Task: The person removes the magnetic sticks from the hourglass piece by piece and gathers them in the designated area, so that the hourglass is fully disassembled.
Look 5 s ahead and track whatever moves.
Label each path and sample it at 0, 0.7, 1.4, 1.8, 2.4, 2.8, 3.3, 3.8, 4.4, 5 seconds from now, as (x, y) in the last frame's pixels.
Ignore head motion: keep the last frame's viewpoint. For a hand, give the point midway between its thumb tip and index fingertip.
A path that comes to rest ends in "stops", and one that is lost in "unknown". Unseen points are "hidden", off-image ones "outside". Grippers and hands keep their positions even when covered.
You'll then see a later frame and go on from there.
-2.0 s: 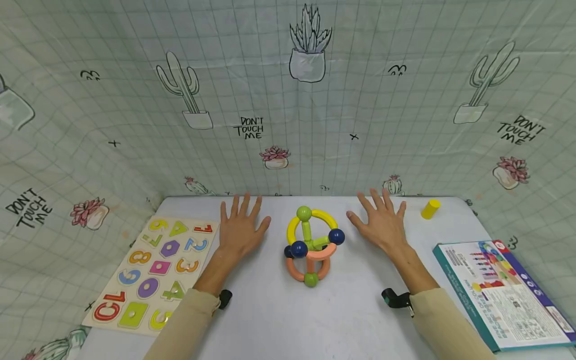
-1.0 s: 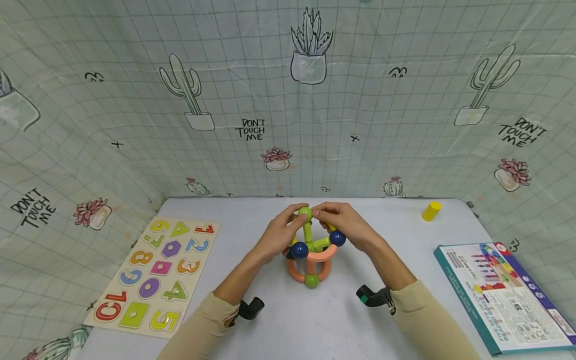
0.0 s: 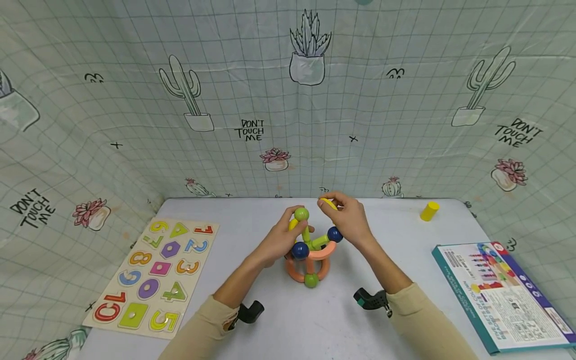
magnetic stick hourglass structure: (311, 255) (310, 255) (311, 255) (311, 255) (307, 259) (302, 266) (299, 269) (299, 270) (296, 266) (293, 262)
yellow curved magnetic stick: (331, 205) (341, 199) (364, 249) (363, 260) (364, 266) (361, 272) stops
green magnetic ball: (301, 214) (300, 214) (300, 214) (299, 214) (300, 217) (302, 223) (300, 227) (302, 226) (307, 223) (311, 226)
green straight magnetic stick: (306, 233) (305, 233) (305, 233) (305, 233) (304, 237) (302, 242) stops
yellow curved magnetic stick: (292, 225) (291, 225) (291, 225) (292, 225) (290, 226) (288, 231) (285, 233) (285, 235) (287, 228) (291, 223)
dark blue magnetic ball: (300, 250) (299, 250) (299, 249) (299, 249) (292, 253) (282, 256) (278, 259) (278, 258) (274, 243) (273, 231)
green straight magnetic stick: hidden hidden hidden hidden (302, 251) (295, 257) (292, 260) (292, 260) (289, 252) (285, 246)
left hand: (308, 213) (306, 215) (307, 215) (306, 215) (307, 219) (307, 226) (301, 227) (288, 230) (290, 228) (293, 223)
right hand: (320, 201) (330, 194) (359, 237) (358, 250) (359, 253) (348, 238) (303, 227) (301, 227) (304, 224) (308, 227)

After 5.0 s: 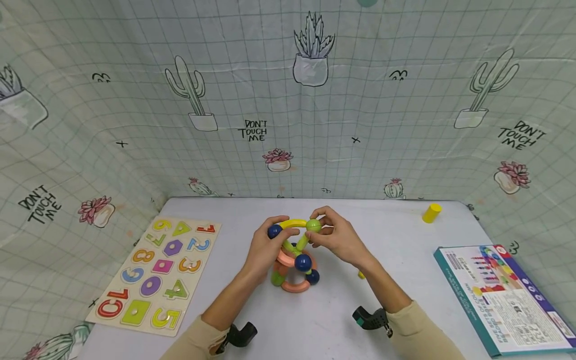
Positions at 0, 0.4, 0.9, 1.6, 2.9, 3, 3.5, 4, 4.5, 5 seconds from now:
green magnetic ball: (313, 226) (313, 226) (312, 226) (313, 225) (328, 219) (334, 218) (346, 228) stops
right hand: (309, 226) (309, 227) (309, 228) (312, 226) (325, 219) (331, 217) (345, 225) (347, 226) (341, 219) (305, 240)

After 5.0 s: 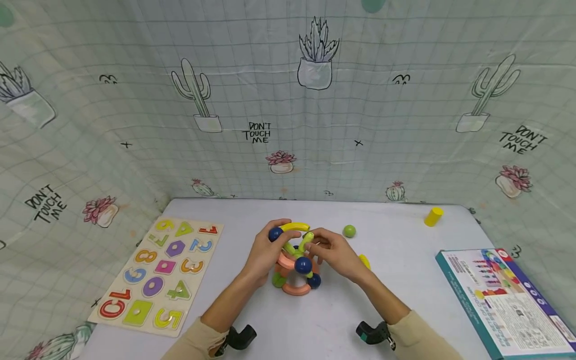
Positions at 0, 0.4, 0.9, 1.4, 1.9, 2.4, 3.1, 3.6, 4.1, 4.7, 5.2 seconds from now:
green straight magnetic stick: (306, 241) (306, 241) (306, 241) (315, 244) (334, 257) (342, 303) (347, 314) stops
right hand: (308, 242) (305, 241) (304, 241) (312, 244) (332, 252) (341, 290) (344, 299) (347, 301) (343, 279) (306, 227) (308, 222)

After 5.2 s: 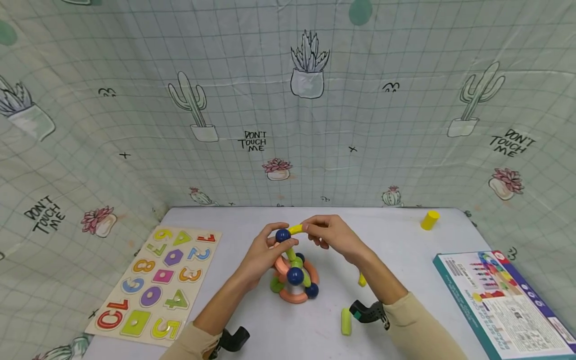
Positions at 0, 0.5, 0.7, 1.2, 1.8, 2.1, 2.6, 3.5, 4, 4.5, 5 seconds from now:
yellow curved magnetic stick: (298, 228) (307, 239) (307, 239) (307, 238) (310, 226) (325, 230) (375, 248) (372, 273) (369, 273) stops
right hand: (304, 228) (301, 232) (296, 231) (298, 229) (309, 222) (320, 219) (366, 233) (368, 261) (366, 260) (365, 257) (311, 232)

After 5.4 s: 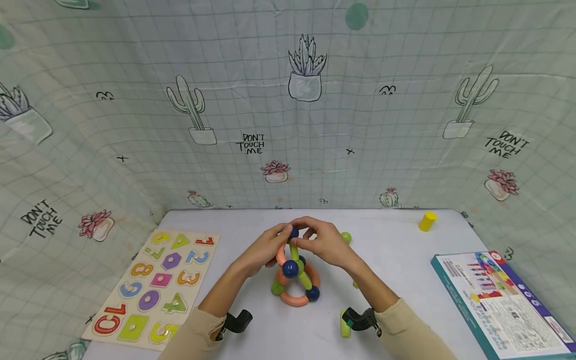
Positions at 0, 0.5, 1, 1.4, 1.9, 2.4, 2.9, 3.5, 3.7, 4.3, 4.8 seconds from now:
dark blue magnetic ball: (293, 232) (294, 232) (296, 232) (299, 230) (301, 231) (306, 229) (344, 216) (361, 235) (360, 235) stops
right hand: (293, 232) (294, 232) (296, 233) (298, 232) (300, 230) (305, 228) (342, 214) (361, 231) stops

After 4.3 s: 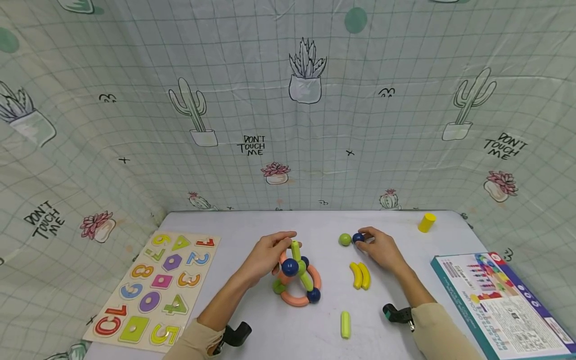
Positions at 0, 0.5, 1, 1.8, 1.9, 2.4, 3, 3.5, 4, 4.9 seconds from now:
green straight magnetic stick: (296, 250) (296, 250) (296, 249) (296, 250) (296, 249) (296, 250) (296, 248) (298, 246) (307, 240) (332, 300)
right hand: (358, 236) (359, 236) (360, 235) (339, 226) (327, 230) (295, 247) (295, 245) (298, 242) (306, 237) (330, 286)

